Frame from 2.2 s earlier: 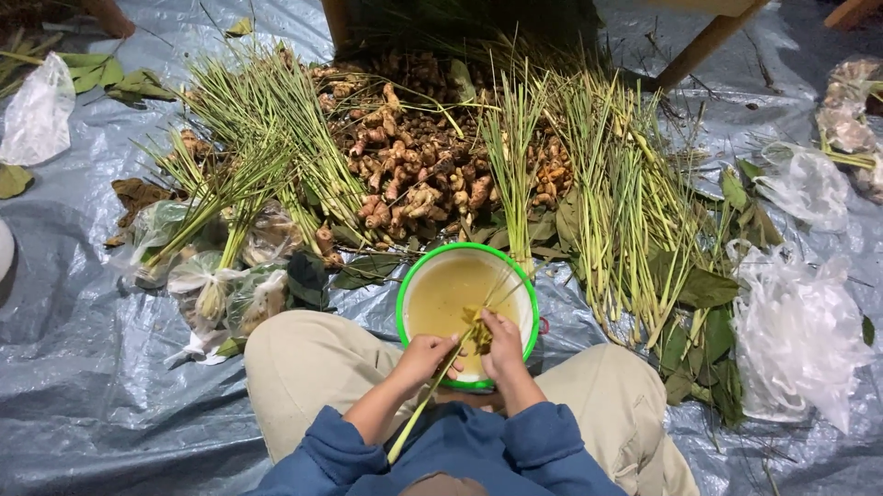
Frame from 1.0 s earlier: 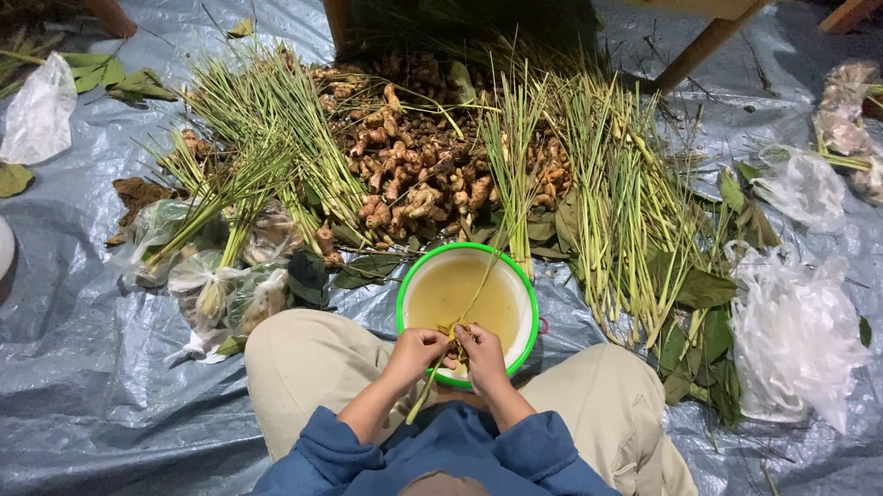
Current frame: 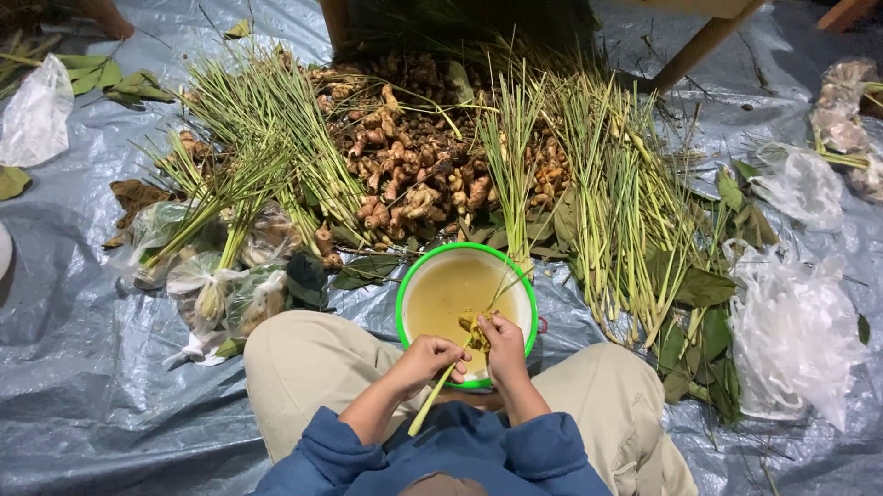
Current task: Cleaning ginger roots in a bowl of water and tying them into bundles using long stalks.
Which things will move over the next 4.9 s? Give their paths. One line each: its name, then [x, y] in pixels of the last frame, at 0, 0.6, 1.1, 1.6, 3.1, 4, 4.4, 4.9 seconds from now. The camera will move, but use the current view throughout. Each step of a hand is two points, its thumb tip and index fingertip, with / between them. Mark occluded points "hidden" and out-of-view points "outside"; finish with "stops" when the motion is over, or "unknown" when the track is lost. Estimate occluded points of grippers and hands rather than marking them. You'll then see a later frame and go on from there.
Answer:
crumpled yellow cloth: [475, 331] [483, 327] [455, 339] [462, 338] [470, 333] stops
right hand: [483, 315]/[479, 320] [493, 308]/[487, 312] [457, 322]/[452, 334] [467, 322]/[465, 327] [477, 316]/[475, 320] [477, 314]/[474, 318] [477, 318]/[474, 322] [484, 311]/[482, 316]

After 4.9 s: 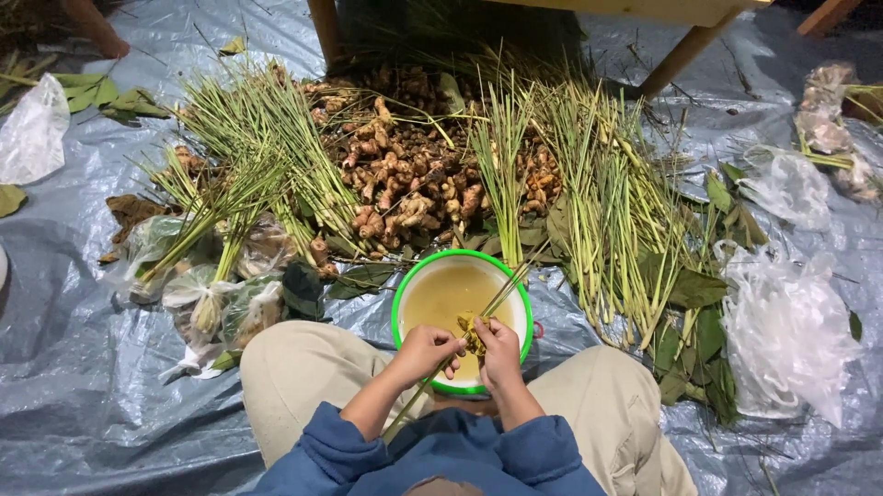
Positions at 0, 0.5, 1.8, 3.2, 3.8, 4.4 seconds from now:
lemongrass stalk: [454, 350] [455, 350] [451, 356] [447, 357] [414, 355] [354, 292]
crumpled yellow cloth: [470, 335] [480, 327] [503, 296] [529, 265] [552, 265] [516, 295]
left hand: [460, 345]/[460, 357] [463, 345]/[465, 351] [449, 362]/[451, 371] [447, 365]/[450, 374] [426, 329]/[428, 338] [334, 276]/[351, 278]
right hand: [479, 316]/[477, 320] [486, 312]/[485, 317] [508, 284]/[507, 287] [536, 250]/[532, 250] [572, 255]/[574, 264] [533, 283]/[524, 286]

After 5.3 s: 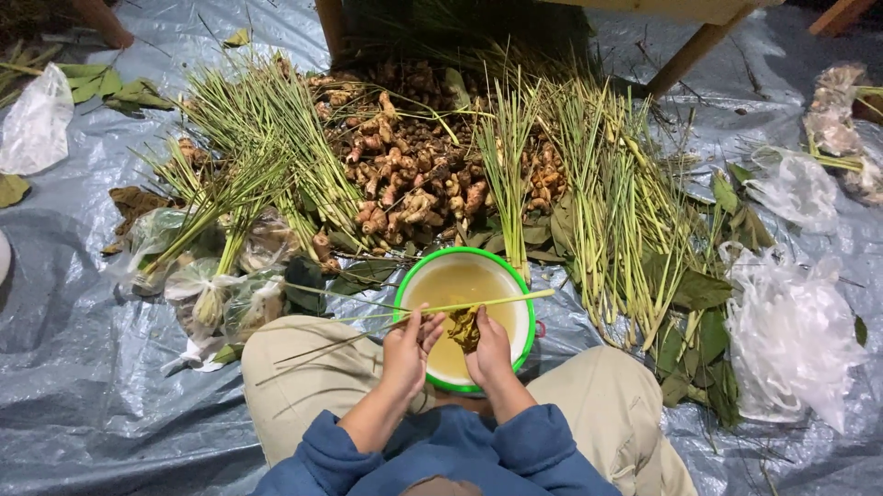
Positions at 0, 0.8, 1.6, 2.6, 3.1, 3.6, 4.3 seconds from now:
lemongrass stalk: [418, 313] [441, 322] [454, 335] [450, 352] [447, 359] [453, 361] [449, 366]
crumpled yellow cloth: [465, 329] [478, 324] [463, 335] [475, 335] [494, 326] [511, 322] [485, 326]
left hand: [414, 313]/[425, 306] [466, 333]/[468, 330] [455, 334]/[457, 350] [456, 352]/[447, 370] [461, 362]/[458, 373] [454, 367]/[464, 371] [452, 355]/[463, 364]
right hand: [485, 309]/[467, 312] [494, 305]/[490, 309] [469, 317]/[468, 323] [484, 316]/[480, 321] [505, 310]/[501, 315] [523, 307]/[514, 307] [503, 310]/[491, 314]

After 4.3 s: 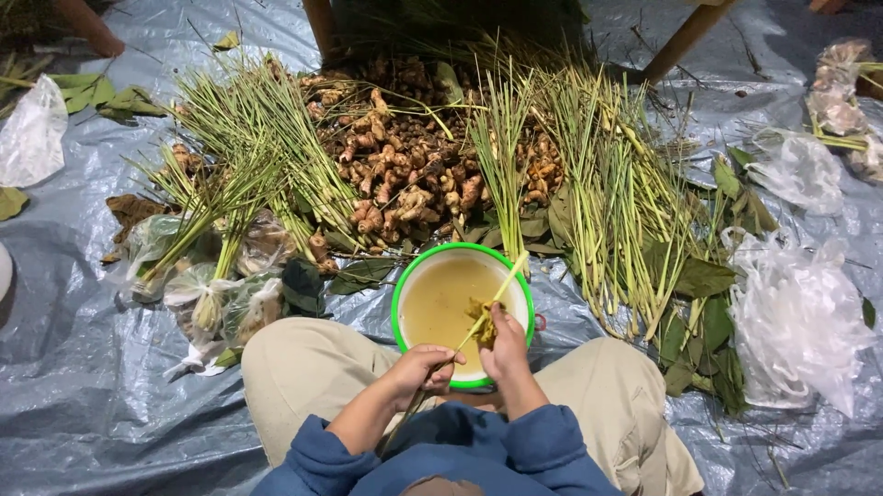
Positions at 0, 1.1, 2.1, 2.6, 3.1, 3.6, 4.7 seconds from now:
lemongrass stalk: [446, 364] [444, 356] [438, 346] [424, 348] [417, 355] [416, 361] [417, 378]
crumpled yellow cloth: [481, 322] [466, 336] [473, 329] [484, 325] [495, 322] [503, 319] [520, 319]
left hand: [448, 352]/[460, 361] [450, 353]/[453, 361] [450, 341]/[447, 349] [439, 343]/[435, 351] [434, 352]/[428, 359] [430, 357]/[424, 365] [435, 371]/[434, 371]
right hand: [499, 306]/[487, 310] [471, 314]/[471, 323] [482, 311]/[478, 315] [493, 306]/[487, 309] [505, 303]/[499, 306] [516, 302]/[510, 305] [540, 300]/[526, 300]

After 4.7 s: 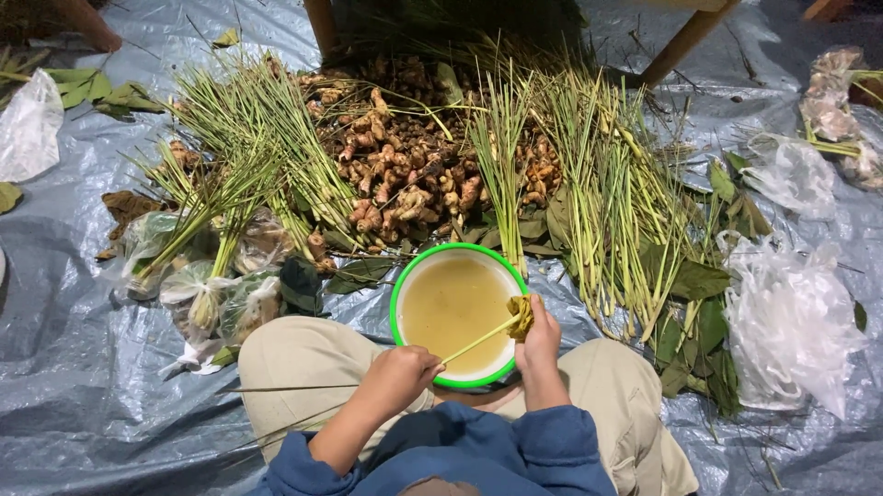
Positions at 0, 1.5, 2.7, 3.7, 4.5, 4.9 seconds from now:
lemongrass stalk: [417, 376] [430, 367] [432, 366] [426, 373] stops
crumpled yellow cloth: [519, 318] [474, 328] [465, 335] [493, 324] [505, 321] [511, 319]
left hand: [435, 369]/[434, 369] [439, 351]/[432, 365] [437, 355]/[436, 374] [434, 362]/[429, 386] [435, 368]/[428, 388] [436, 370]/[428, 392]
right hand: [539, 300]/[525, 299] [491, 311]/[482, 311] [475, 321]/[468, 323] [503, 306]/[494, 305] [517, 303]/[508, 301] [524, 302]/[514, 301]

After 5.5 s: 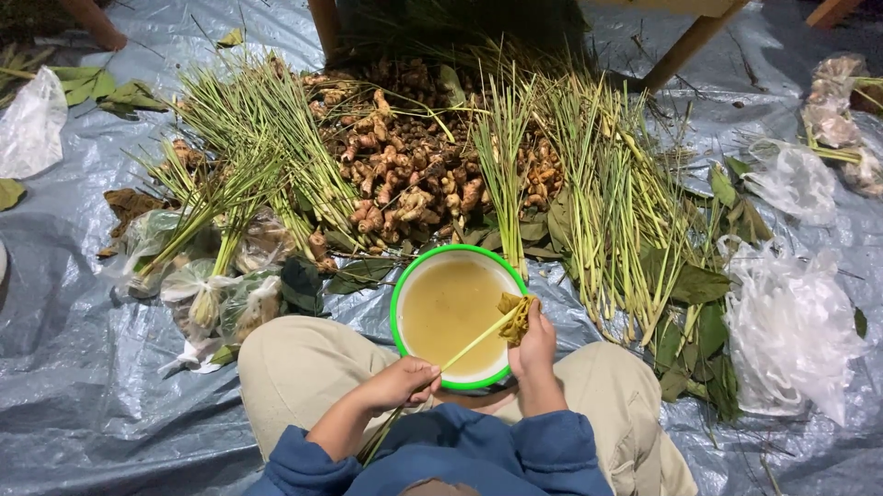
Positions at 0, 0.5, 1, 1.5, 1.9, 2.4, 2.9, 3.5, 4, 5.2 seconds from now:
lemongrass stalk: [425, 382] [430, 378] [417, 367] [413, 357] [412, 360] [413, 363] [406, 367] [406, 370] [406, 375] [423, 363]
crumpled yellow cloth: [513, 318] [496, 324] [466, 337] [437, 355] [452, 344] [479, 332] [491, 328] [501, 325] [512, 322] [446, 349]
left hand: [437, 370]/[431, 391] [440, 371]/[446, 385] [432, 360]/[431, 366] [423, 355]/[417, 359] [423, 359]/[418, 361] [424, 361]/[423, 358] [417, 369]/[415, 367] [420, 370]/[420, 364] [420, 376]/[414, 375] [431, 352]/[433, 376]
right hand: [539, 303]/[518, 302] [518, 308]/[502, 312] [480, 319]/[467, 319] [444, 339]/[436, 345] [462, 329]/[453, 329] [490, 318]/[480, 315] [503, 314]/[495, 311] [517, 309]/[508, 311] [530, 309]/[517, 307] [455, 326]/[451, 337]

